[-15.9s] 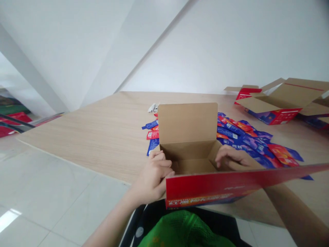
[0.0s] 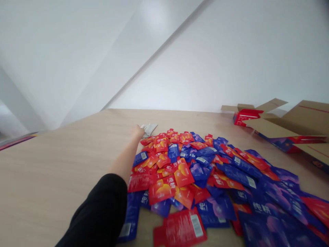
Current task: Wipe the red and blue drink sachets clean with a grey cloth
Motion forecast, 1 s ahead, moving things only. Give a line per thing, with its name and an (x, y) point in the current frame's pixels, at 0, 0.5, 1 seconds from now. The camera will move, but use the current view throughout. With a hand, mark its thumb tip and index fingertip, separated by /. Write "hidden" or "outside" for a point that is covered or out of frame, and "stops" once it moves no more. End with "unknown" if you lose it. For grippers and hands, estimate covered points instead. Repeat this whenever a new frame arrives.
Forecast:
grey cloth: (148, 129) (147, 124) (250, 211)
left hand: (147, 127)/(144, 125) (149, 123)/(146, 123) (219, 190)/(217, 168)

